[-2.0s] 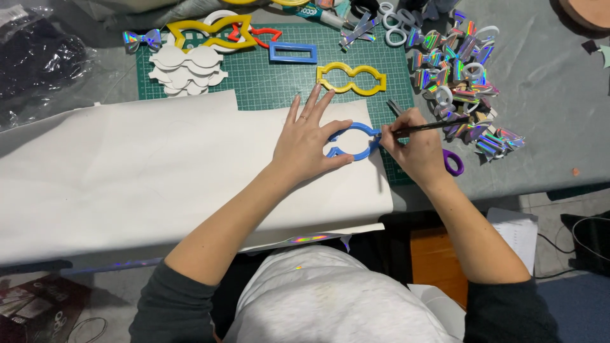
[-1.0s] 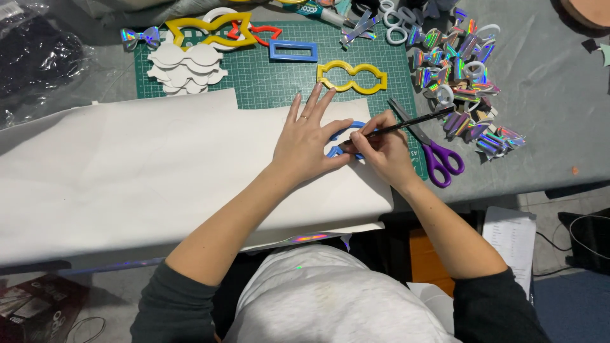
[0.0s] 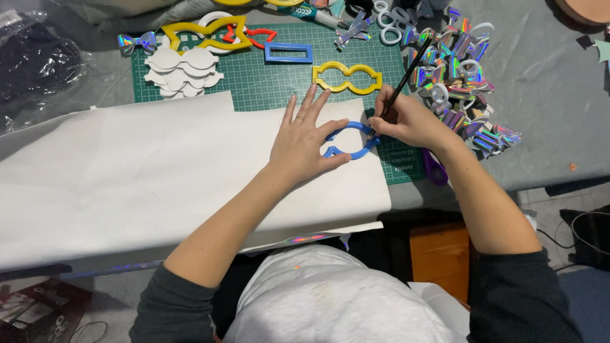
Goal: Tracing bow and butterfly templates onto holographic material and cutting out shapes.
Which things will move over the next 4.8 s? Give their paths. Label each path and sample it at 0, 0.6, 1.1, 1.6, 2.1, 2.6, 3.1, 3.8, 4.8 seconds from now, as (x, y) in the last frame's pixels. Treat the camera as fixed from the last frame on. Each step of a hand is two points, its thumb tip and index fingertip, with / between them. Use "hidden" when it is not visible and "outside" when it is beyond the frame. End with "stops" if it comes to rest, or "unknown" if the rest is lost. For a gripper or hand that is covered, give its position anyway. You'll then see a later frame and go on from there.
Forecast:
blue bow template: (331, 142) (332, 142) (331, 142) (329, 142) (335, 76) (276, 28) (276, 38) stops
yellow rounded bow template: (347, 78) (347, 78) (347, 78) (347, 78) (347, 78) (347, 78) (345, 80) (341, 165) (341, 163)
black pencil: (403, 83) (402, 85) (382, 153) (380, 149) (395, 94) (323, 42) (395, 92) (403, 171) (401, 170)
left hand: (348, 163)/(346, 127) (348, 163)/(346, 127) (346, 160)/(344, 124) (303, 179)/(288, 129) (283, 188)/(254, 139) (283, 187)/(258, 140) (284, 187)/(263, 148) (298, 193)/(284, 159) (324, 182)/(311, 154)
right hand: (370, 123)/(380, 116) (374, 125)/(383, 117) (358, 158)/(354, 118) (357, 163)/(353, 120) (363, 105)/(368, 65) (310, 43)/(316, 11) (377, 97)/(375, 70) (379, 169)/(380, 147) (376, 171)/(375, 151)

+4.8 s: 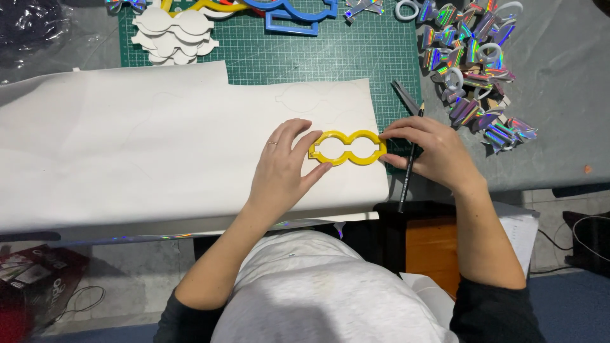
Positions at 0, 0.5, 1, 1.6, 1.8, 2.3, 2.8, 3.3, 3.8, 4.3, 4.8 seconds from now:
yellow rounded bow template: (348, 148) (348, 150) (342, 146) (270, 100) (336, 108) (349, 148) stops
black pencil: (411, 159) (412, 160) (408, 154) (340, 110) (406, 133) (412, 157) stops
left hand: (329, 167)/(317, 136) (330, 169)/(317, 134) (238, 159)/(195, 101) (241, 162)/(189, 94) (240, 159)/(204, 101) (333, 176)/(318, 128) (334, 169)/(324, 135) stops
right hand: (384, 159)/(385, 137) (386, 160)/(386, 138) (380, 156)/(383, 133) (316, 111)/(318, 89) (376, 123)/(381, 100) (387, 157)/(388, 136) stops

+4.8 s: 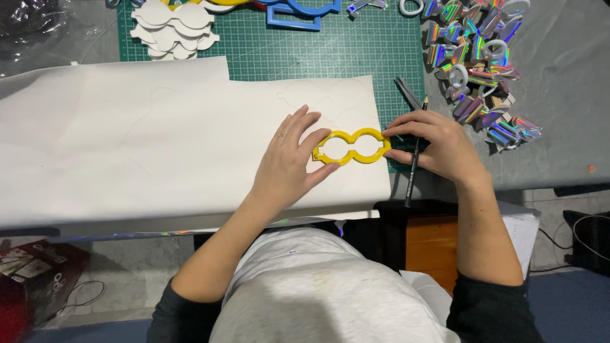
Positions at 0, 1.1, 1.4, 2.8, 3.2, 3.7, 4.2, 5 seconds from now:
black pencil: (416, 153) (393, 137) (386, 140) (398, 98) (404, 98) (401, 129) (388, 133) (418, 147)
right hand: (389, 155)/(389, 134) (340, 143)/(355, 139) (337, 144)/(349, 140) (356, 137)/(370, 131) (362, 134)/(374, 128) (347, 139)/(362, 136) (339, 142)/(351, 138) (363, 141)/(380, 141)

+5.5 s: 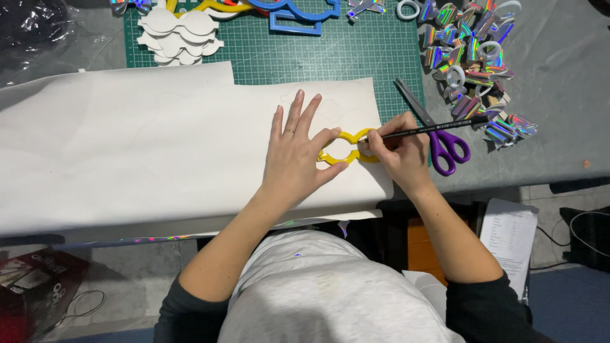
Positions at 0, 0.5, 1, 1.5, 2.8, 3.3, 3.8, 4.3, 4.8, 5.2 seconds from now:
black pencil: (424, 130) (442, 139) (439, 137) (428, 139) (412, 126) (391, 159) (390, 161) (391, 156) stops
left hand: (344, 165)/(337, 139) (345, 166)/(337, 138) (345, 165)/(336, 137) (343, 165)/(336, 138) (342, 166)/(335, 137) (310, 210)/(308, 141) (245, 184)/(234, 133) (208, 182)/(197, 157) (184, 130)/(160, 98) (157, 99)/(131, 76)
right hand: (371, 132)/(385, 134) (386, 133)/(402, 135) (391, 136)/(407, 137) (371, 141)/(386, 140) (389, 130)/(387, 118) (367, 165)/(365, 129) (368, 164)/(366, 128) (367, 162)/(365, 126) stops

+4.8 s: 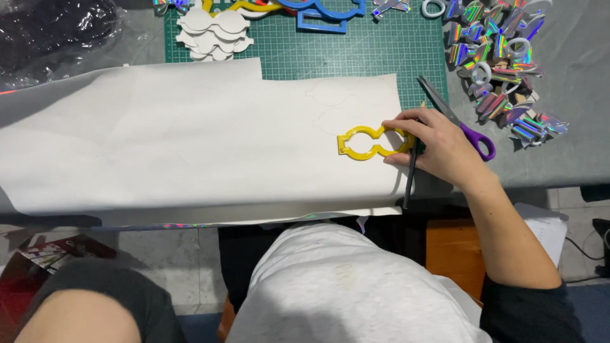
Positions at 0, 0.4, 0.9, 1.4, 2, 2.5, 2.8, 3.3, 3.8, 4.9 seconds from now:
yellow rounded bow template: (376, 142) (372, 141) (374, 142) (371, 127) (366, 114) (367, 125) (362, 136) stops
black pencil: (414, 157) (409, 157) (410, 158) (407, 142) (400, 133) (404, 138) (417, 152) (419, 153) stops
white-backed holographic sheet: (213, 142) (213, 142) (213, 147) (207, 136) (205, 133) stops
left hand: (212, 124)/(192, 93) (188, 94)/(166, 72) (194, 84)/(172, 69) (175, 58)/(163, 54) (189, 51)/(172, 25) (347, 156)/(327, 111) (347, 155)/(332, 121) (347, 148)/(333, 118) (349, 152)/(334, 123) (351, 152)/(335, 125)
right hand: (388, 161)/(386, 125) (385, 161)/(383, 125) (386, 162)/(384, 126) (383, 147)/(382, 112) (376, 134)/(378, 101) (378, 143)/(378, 108) (391, 147)/(394, 118) (398, 142)/(402, 119) stops

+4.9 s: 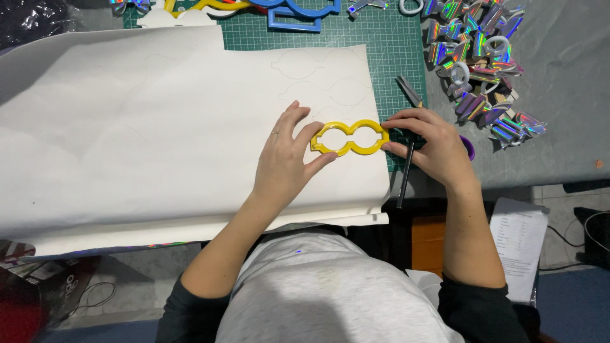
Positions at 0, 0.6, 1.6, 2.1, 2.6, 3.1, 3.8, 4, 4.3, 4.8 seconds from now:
yellow rounded bow template: (350, 137) (349, 140) (337, 138) (338, 139) (350, 139) (353, 139) (350, 142) (339, 143) (339, 143) (353, 142)
black pencil: (409, 155) (439, 148) (384, 134) (384, 129) (396, 104) (401, 89) (405, 114) (393, 125) (390, 126) (412, 144)
left hand: (336, 157)/(319, 129) (339, 158)/(337, 127) stops
right hand: (385, 147)/(388, 125) (401, 130)/(394, 118) (335, 136)/(349, 133) (335, 139)/(348, 135) (352, 135)/(367, 129) (360, 125)/(373, 119) (353, 132)/(365, 125) (343, 133)/(358, 131) (341, 133)/(356, 130) (359, 136)/(376, 135)

